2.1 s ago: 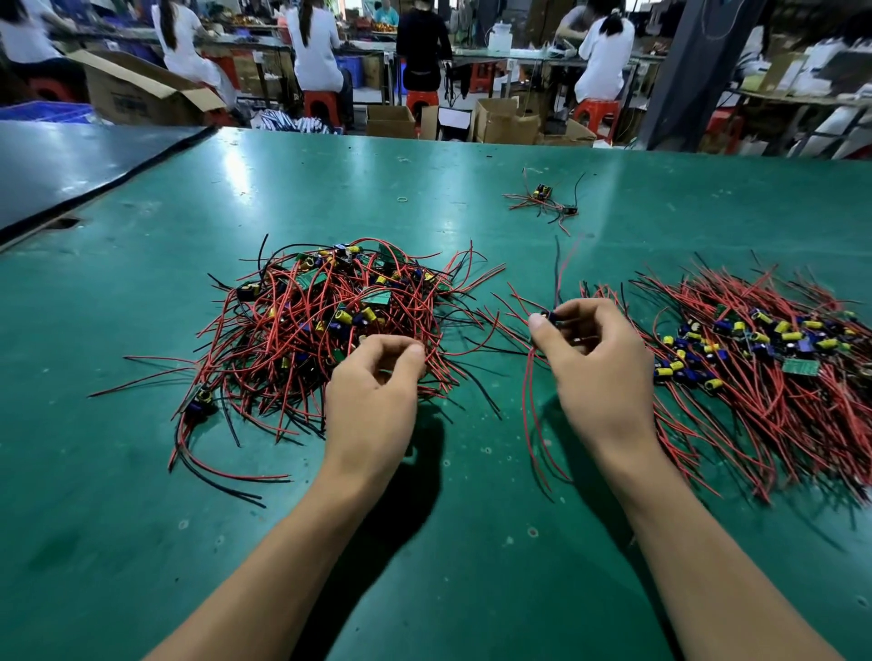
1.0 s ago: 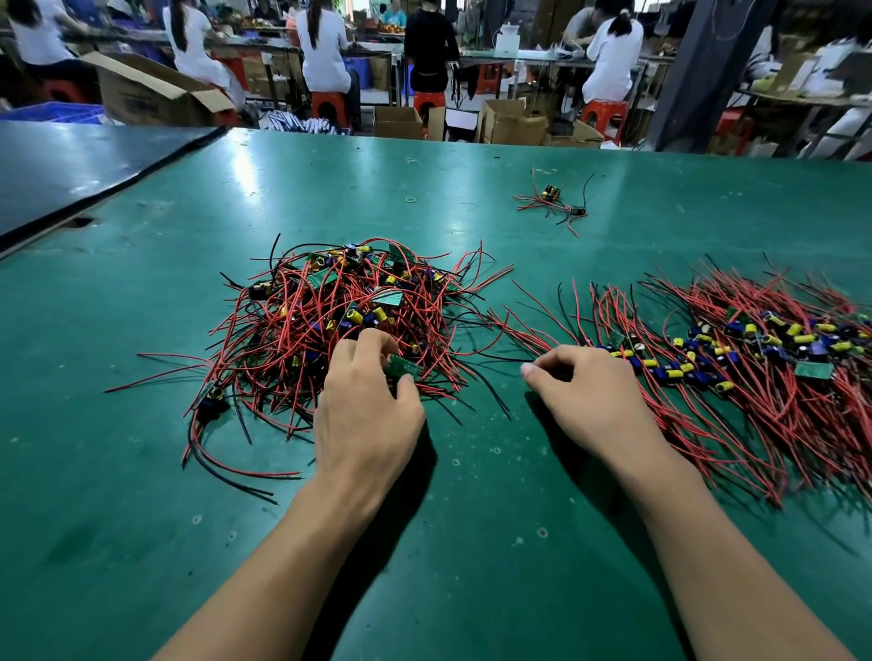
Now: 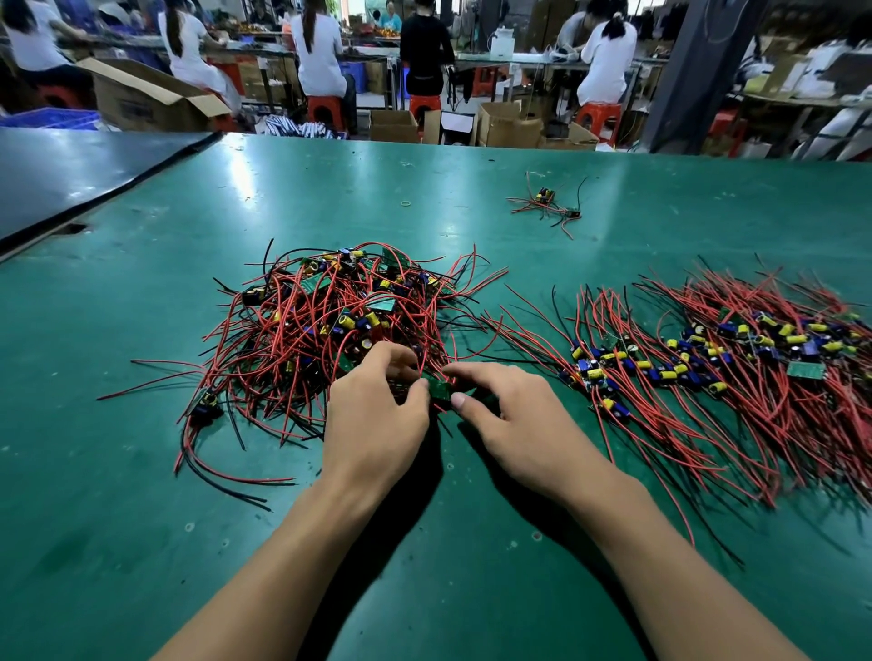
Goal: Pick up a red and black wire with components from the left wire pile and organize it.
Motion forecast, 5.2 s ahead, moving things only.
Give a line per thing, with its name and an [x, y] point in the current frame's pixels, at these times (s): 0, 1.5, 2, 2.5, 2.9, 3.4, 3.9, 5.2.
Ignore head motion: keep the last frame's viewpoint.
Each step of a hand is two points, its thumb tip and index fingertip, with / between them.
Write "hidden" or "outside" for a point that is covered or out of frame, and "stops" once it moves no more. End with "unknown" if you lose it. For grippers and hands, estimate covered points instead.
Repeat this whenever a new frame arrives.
red and black wire with small circuit board: [436, 390] [504, 379] [478, 359] [484, 369] [512, 399] [502, 420] [500, 445] [475, 433]
left hand: [427, 374]/[423, 358] [498, 402]/[497, 384] [478, 382]/[494, 372] [490, 397]/[490, 389] [506, 422]/[506, 414] [507, 395]/[518, 407] [508, 409]/[524, 424] [493, 397]/[502, 421]
right hand: [451, 403]/[443, 362] [510, 323]/[491, 345] [488, 385]/[474, 339] [471, 363]/[480, 350] [511, 325]/[502, 364] [487, 345]/[485, 370] [516, 321]/[519, 353] [494, 340]/[493, 400]

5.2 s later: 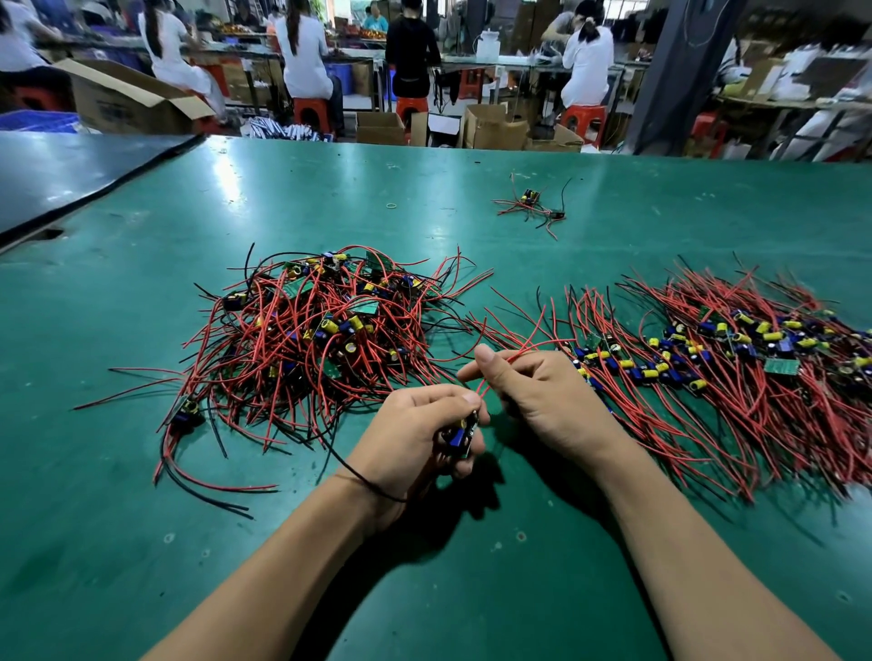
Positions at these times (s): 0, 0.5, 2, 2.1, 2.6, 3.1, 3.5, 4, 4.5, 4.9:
red and black wire with small circuit board: [458, 436] [485, 448] [465, 442] [461, 446] [460, 458] [438, 376] [467, 333] [462, 392] [486, 436] [480, 455]
left hand: [475, 400]/[485, 424] [495, 416]/[506, 438] [480, 404]/[491, 427] [477, 407]/[483, 430] [486, 406]/[494, 426] [409, 332]/[410, 334] [437, 353]/[443, 341] [463, 369]/[468, 371] [485, 409]/[492, 414] [504, 420]/[504, 434]
right hand: [476, 343]/[476, 403] [494, 322]/[472, 368] [473, 345]/[454, 385] [470, 351]/[462, 389] [521, 315]/[497, 356] [420, 419]/[445, 416] [481, 328]/[479, 359] [461, 357]/[449, 354] [479, 332]/[467, 376] [492, 323]/[488, 392]

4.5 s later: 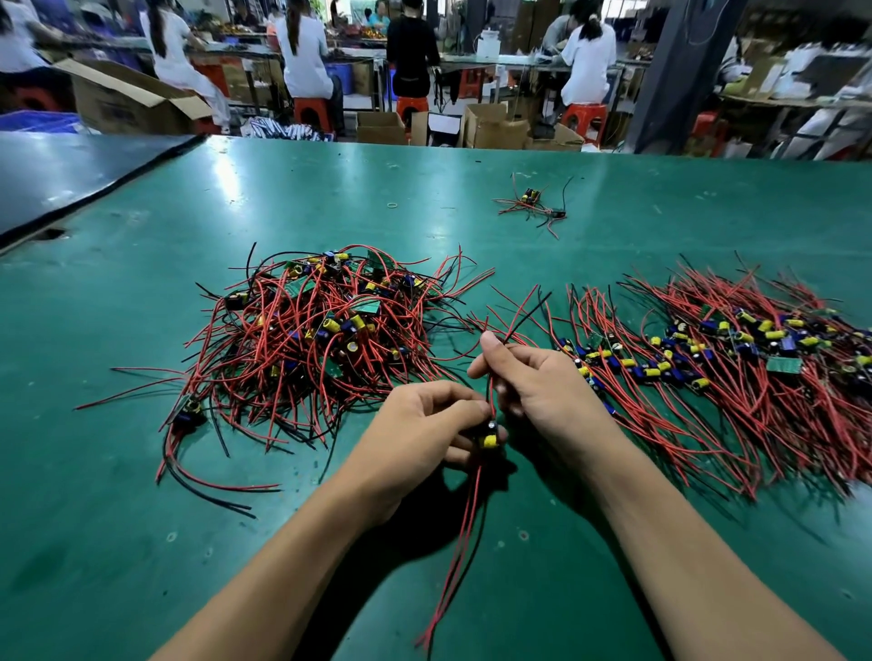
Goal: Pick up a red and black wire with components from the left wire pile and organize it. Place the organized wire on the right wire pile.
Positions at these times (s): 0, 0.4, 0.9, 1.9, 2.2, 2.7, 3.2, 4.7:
red and black wire with small circuit board: [488, 435] [481, 453] [452, 439] [470, 449] [452, 444] [459, 459] [484, 471] [561, 353]
left hand: [486, 407]/[494, 413] [505, 418]/[506, 432] [473, 386]/[484, 406] [486, 408]/[493, 430] [474, 396]/[482, 417] [490, 411]/[496, 434] [491, 440]/[500, 436] [403, 367]/[403, 366]
right hand: [480, 331]/[468, 374] [494, 321]/[490, 390] [458, 349]/[441, 382] [519, 314]/[509, 364] [463, 349]/[454, 384] [539, 309]/[519, 354] [559, 296]/[520, 345] [545, 354]/[565, 328]

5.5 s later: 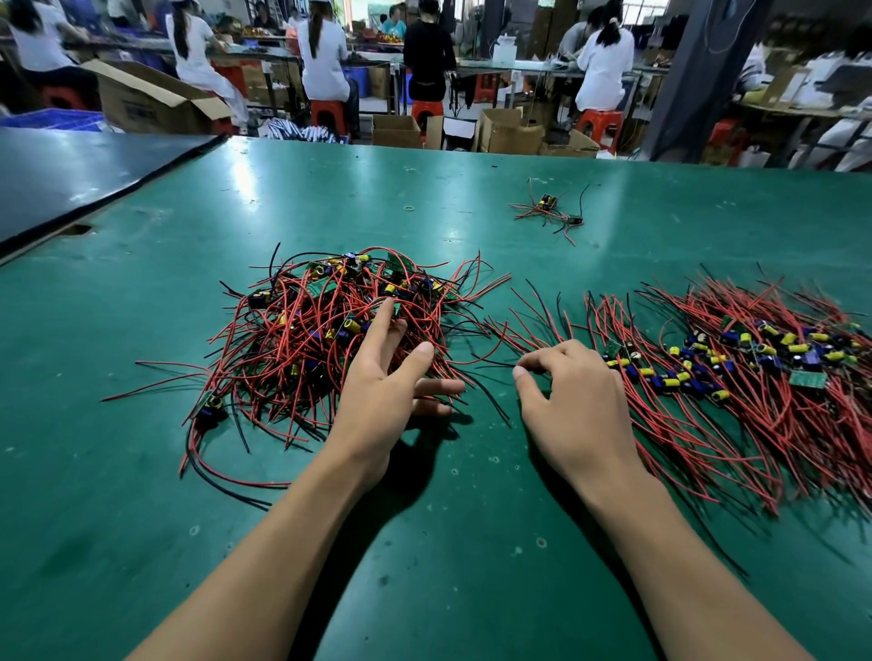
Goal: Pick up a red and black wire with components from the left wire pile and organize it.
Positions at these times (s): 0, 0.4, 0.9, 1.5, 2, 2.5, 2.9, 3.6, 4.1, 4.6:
red and black wire with small circuit board: hidden [458, 364] [466, 372] [447, 384] [461, 387] [573, 305] [515, 355] [506, 346] [534, 368] [502, 401]
left hand: [427, 344]/[393, 296] [458, 356]/[453, 312] [459, 365]/[473, 347] [441, 347]/[449, 365] [436, 345]/[444, 330] [432, 358]/[443, 354] [467, 351]/[472, 385] [481, 339]/[480, 440] [516, 379]/[513, 445] [500, 385]/[501, 395]
right hand: [518, 368]/[519, 366] [476, 369]/[485, 353] [493, 347]/[476, 344] [451, 387]/[462, 374] [465, 384]/[473, 372] [569, 312]/[572, 287] [524, 350]/[501, 335] [513, 355]/[506, 342] [530, 327]/[519, 345] [491, 350]/[467, 363]

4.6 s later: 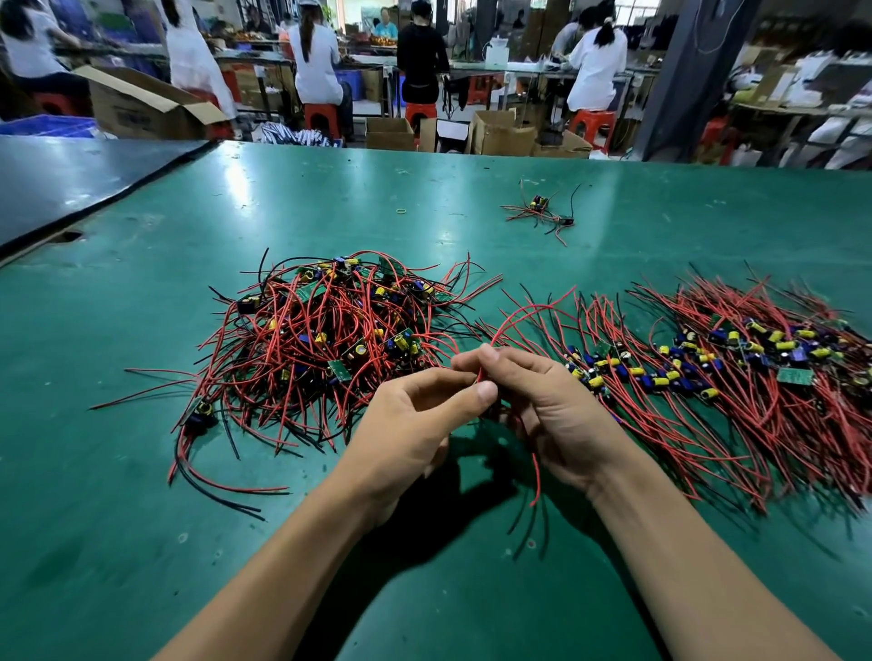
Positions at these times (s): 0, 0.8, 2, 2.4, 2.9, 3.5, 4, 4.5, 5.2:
red and black wire with small circuit board: [490, 403] [477, 435] [474, 443] [476, 445] [463, 441] [465, 450] [456, 447] [458, 450] [457, 459]
left hand: [488, 387]/[490, 397] [481, 401]/[484, 435] [485, 413]/[487, 432] [491, 418]/[497, 434] [483, 398]/[488, 420] [496, 418]/[493, 437] [484, 404]/[485, 428] [485, 422]/[482, 441] [492, 437]/[485, 454]
right hand: [478, 352]/[455, 366] [486, 355]/[474, 376] [497, 347]/[489, 377] [508, 332]/[517, 380] [483, 362]/[470, 382] [561, 303]/[554, 356] [487, 344]/[462, 390] [533, 329]/[514, 362] [546, 319]/[514, 375]

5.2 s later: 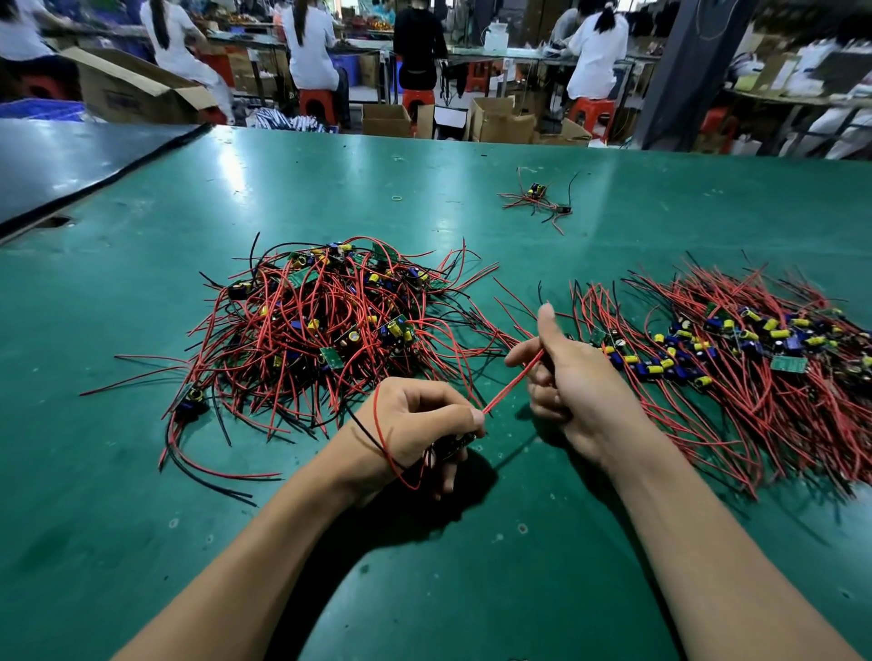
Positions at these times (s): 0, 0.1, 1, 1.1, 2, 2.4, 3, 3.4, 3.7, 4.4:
red and black wire with small circuit board: [451, 444] [450, 447] [469, 382] [463, 359] [447, 368] [472, 405] [482, 421] [457, 421] [460, 414] [470, 425]
left hand: [487, 422]/[479, 439] [487, 428]/[480, 442] [464, 377]/[475, 355] [460, 372]/[462, 337] [448, 342]/[478, 386] [474, 380]/[464, 378] [489, 404]/[490, 394] [482, 377]/[479, 393] [482, 375]/[484, 383] [484, 388]/[482, 419]
right hand: [542, 305]/[509, 361] [536, 304]/[502, 362] [526, 310]/[506, 333] [485, 346]/[487, 361] [469, 337]/[478, 395] [470, 337]/[471, 365] [482, 327]/[487, 368] [479, 335]/[501, 353] [488, 324]/[503, 346] [461, 338]/[443, 377]

